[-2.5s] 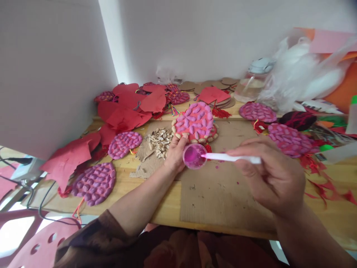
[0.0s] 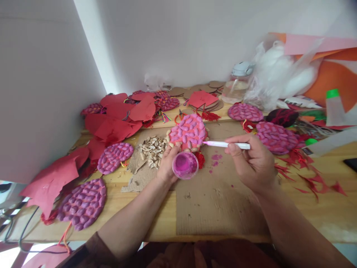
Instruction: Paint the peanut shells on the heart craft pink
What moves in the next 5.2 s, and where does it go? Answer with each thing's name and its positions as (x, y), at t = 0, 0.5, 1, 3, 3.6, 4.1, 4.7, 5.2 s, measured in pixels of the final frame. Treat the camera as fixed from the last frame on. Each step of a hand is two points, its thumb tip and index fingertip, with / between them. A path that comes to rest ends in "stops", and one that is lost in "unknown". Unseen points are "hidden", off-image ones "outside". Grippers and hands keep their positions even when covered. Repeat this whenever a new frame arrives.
small clear cup of pink paint: (185, 165) (187, 166) (186, 165) (173, 164) (171, 162) (177, 165) (182, 167) (182, 164)
white paintbrush pen: (226, 144) (221, 147) (223, 147) (226, 144) (224, 147) (228, 143) (226, 145) (221, 149)
left hand: (183, 142)/(179, 143) (183, 141)/(180, 143) (184, 142)/(179, 142) (177, 148)/(178, 145) (176, 147)/(179, 145) (180, 144)/(180, 146) stops

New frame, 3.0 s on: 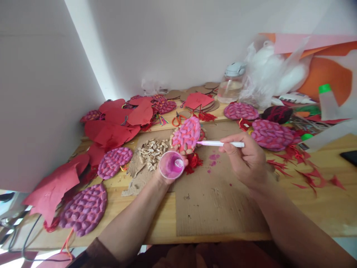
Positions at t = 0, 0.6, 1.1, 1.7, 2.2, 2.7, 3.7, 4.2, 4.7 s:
small clear cup of pink paint: (172, 165) (170, 164) (175, 167) (181, 168) (180, 165) (178, 164) stops
white paintbrush pen: (221, 144) (219, 147) (223, 142) (221, 144) (216, 148) (215, 149) (216, 147) (216, 147) (214, 149)
right hand: (225, 144)/(221, 142) (222, 147)/(219, 147) (226, 144)/(223, 143) (225, 146)/(221, 145) (219, 149)/(216, 148) (217, 150)/(215, 150) (219, 149)/(217, 149) (219, 149)/(217, 148) (216, 151)/(214, 151)

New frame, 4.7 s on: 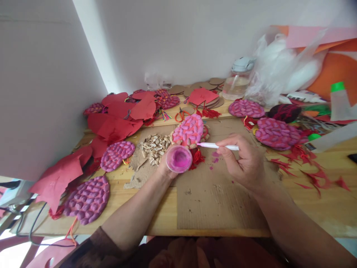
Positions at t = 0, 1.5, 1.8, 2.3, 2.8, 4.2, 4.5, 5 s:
small clear cup of pink paint: (179, 159) (186, 161) (188, 159) (192, 162) stops
white paintbrush pen: (218, 146) (220, 144) (222, 152) (196, 167) (203, 163) (214, 147) stops
right hand: (221, 147)/(218, 147) (222, 145)/(221, 145) (223, 154)/(221, 149) (195, 168)/(192, 166) (206, 163)/(200, 162) (216, 148)/(213, 148) stops

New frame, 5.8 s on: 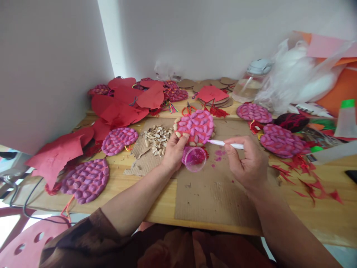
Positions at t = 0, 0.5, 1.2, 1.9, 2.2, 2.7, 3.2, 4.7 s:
white paintbrush pen: (226, 144) (219, 148) (218, 150) (219, 148) (223, 147) (225, 146) (228, 143) (224, 146)
left hand: (191, 132)/(187, 133) (192, 134)/(189, 133) (194, 135)/(191, 136) (193, 135)/(190, 134) (191, 133)/(185, 136) (190, 133)/(184, 134) (192, 135)/(186, 135) (196, 138)/(189, 139)
right hand: (226, 145)/(225, 145) (220, 148)/(219, 149) (218, 150)/(217, 152) (220, 148)/(218, 150) (223, 147)/(222, 147) (228, 146)/(227, 146) (230, 144)/(229, 143) (226, 146)/(225, 146)

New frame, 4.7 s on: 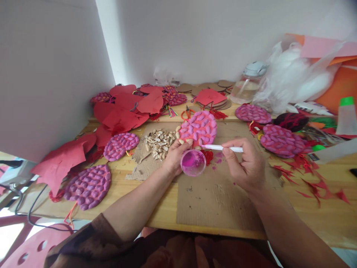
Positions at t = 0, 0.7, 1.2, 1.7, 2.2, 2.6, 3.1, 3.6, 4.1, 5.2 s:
pink peanut shell heart craft: (197, 129) (189, 124) (190, 124) (192, 128) (202, 133) (203, 133) (202, 132) (202, 131) (200, 130) (206, 134)
small clear cup of pink paint: (193, 162) (194, 158) (195, 160) (194, 162) (196, 168) (196, 169) (194, 168) (194, 167) (191, 165) (192, 169)
white paintbrush pen: (223, 148) (208, 161) (203, 164) (226, 148) (231, 142) (229, 145) (229, 147) (227, 147) (224, 150) (230, 149)
right hand: (225, 148)/(224, 148) (214, 163)/(207, 160) (204, 167)/(199, 163) (236, 144)/(228, 145) (240, 140)/(234, 139) (232, 145)/(230, 142) (232, 147)/(229, 145) (229, 148)/(226, 146) (227, 149)/(225, 149) (231, 147)/(229, 148)

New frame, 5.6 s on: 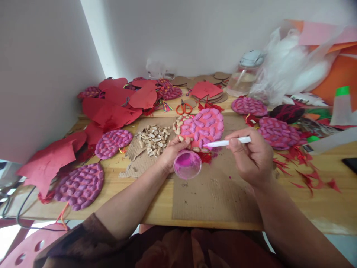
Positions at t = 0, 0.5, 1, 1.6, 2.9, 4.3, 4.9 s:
pink peanut shell heart craft: (201, 129) (187, 119) (188, 118) (187, 119) (193, 123) (198, 127) (197, 128)
small clear cup of pink paint: (187, 165) (189, 154) (191, 156) (189, 155) (186, 158) (192, 164) (193, 164)
white paintbrush pen: (227, 142) (218, 154) (196, 159) (202, 157) (217, 140) (220, 141) (215, 146)
left hand: (194, 139)/(188, 141) (185, 129)/(180, 133) (184, 131)/(180, 135) (185, 131)/(178, 136) (187, 134)/(183, 135) (193, 137)/(187, 137) (195, 138)/(190, 142)
right hand: (227, 141)/(226, 141) (218, 153)/(216, 150) (195, 161)/(192, 158) (204, 157)/(200, 155) (222, 142)/(218, 139) (223, 142)/(219, 141) (216, 147)/(213, 147)

